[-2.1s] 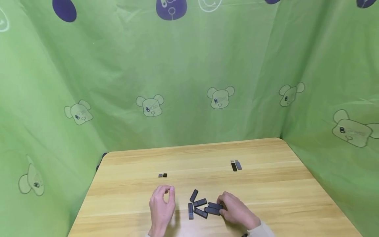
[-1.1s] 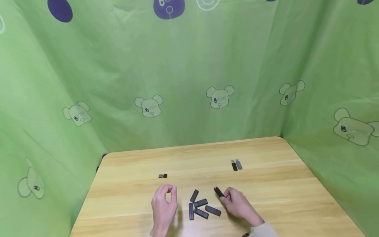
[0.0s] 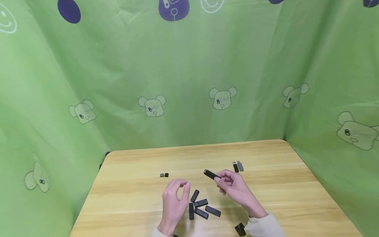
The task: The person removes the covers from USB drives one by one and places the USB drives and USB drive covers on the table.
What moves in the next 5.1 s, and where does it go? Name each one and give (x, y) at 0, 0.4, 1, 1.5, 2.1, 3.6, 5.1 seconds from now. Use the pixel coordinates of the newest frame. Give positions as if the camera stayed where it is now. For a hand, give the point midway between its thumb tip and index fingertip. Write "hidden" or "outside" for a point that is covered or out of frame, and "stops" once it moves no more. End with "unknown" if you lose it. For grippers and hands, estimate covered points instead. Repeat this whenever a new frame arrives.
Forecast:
black USB drive: (211, 175) (206, 179) (207, 180) (207, 178) (206, 177) (197, 189) (207, 196)
black USB drive cover: hidden hidden hidden (214, 175) (208, 170) (197, 181) (153, 157)
left hand: (199, 182) (215, 176) (214, 176) (213, 181) (215, 184) (206, 178) (167, 158)
right hand: (224, 178) (217, 183) (216, 183) (218, 177) (214, 176) (205, 187) (216, 198)

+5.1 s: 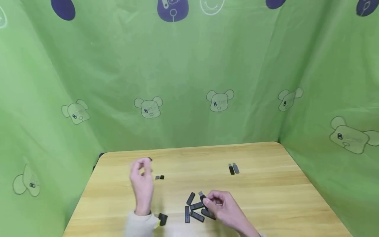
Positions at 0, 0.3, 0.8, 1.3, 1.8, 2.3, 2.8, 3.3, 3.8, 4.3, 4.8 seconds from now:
black USB drive: (204, 199) (209, 187) (224, 162) (226, 163) (227, 170) stops
black USB drive cover: (150, 159) (165, 168) (169, 175) (170, 178) (173, 182) (173, 181) (173, 180) (173, 181) (174, 181) (172, 181) (164, 172)
left hand: (164, 160) (175, 166) (178, 173) (179, 175) (182, 178) (182, 178) (183, 178) (184, 179) (186, 179) (184, 180) (174, 171)
right hand: (213, 201) (217, 188) (232, 163) (234, 167) (235, 175) (236, 176) (234, 175) (232, 174) (232, 173) (234, 169) (235, 165)

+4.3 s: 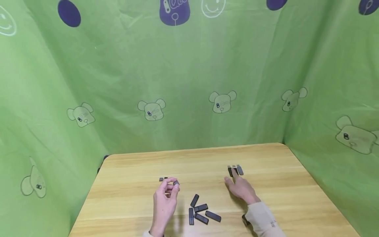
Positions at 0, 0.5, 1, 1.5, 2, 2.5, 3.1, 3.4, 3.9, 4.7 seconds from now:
black USB drive cover: (176, 183) (167, 174) (193, 187) (221, 171) (221, 171) (214, 175) (210, 177) (211, 177) (212, 178) (191, 178)
left hand: (187, 182) (177, 172) (185, 179) (193, 185) (194, 189) (199, 187) (211, 176) (218, 174) (220, 177) (201, 176)
right hand: (238, 171) (239, 166) (228, 177) (228, 178) (230, 172) (224, 178) (222, 177) (225, 184) (229, 201) (227, 207)

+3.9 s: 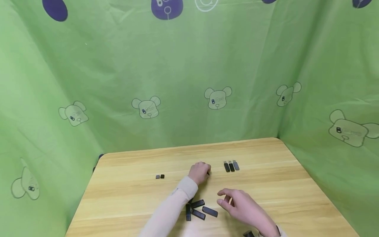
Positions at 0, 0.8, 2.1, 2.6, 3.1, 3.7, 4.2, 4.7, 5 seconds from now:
black USB drive cover: (208, 174) (187, 174) (168, 175) stops
black USB drive: (210, 211) (210, 211) (210, 211) (210, 211) (210, 211) (208, 210) (208, 209) (208, 190) (206, 177)
left hand: (216, 173) (197, 173) (180, 175) (179, 173) (185, 177) (189, 189) (190, 190) (190, 189) (193, 187)
right hand: (225, 197) (223, 202) (223, 207) (223, 202) (220, 199) (217, 208) (218, 209) (216, 191) (213, 178)

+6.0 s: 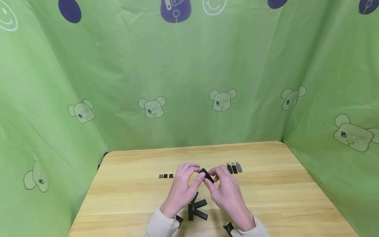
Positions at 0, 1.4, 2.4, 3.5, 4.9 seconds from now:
black USB drive: (207, 176) (206, 176) (203, 175) (203, 181) (204, 184)
left hand: (212, 173) (210, 174) (214, 181) (212, 173) (211, 175)
right hand: (215, 177) (214, 179) (210, 176) (210, 180) (210, 184)

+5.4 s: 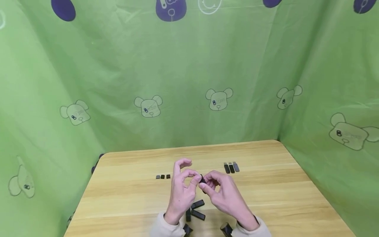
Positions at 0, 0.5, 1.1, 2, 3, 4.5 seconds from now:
black USB drive: (204, 186) (212, 195) (221, 184) (222, 158) (223, 164) (221, 168)
black USB drive cover: (201, 177) (182, 167) (161, 157) (170, 172) (173, 173) (173, 173)
right hand: (209, 184) (218, 195) (228, 182) (230, 156) (231, 162) (231, 167)

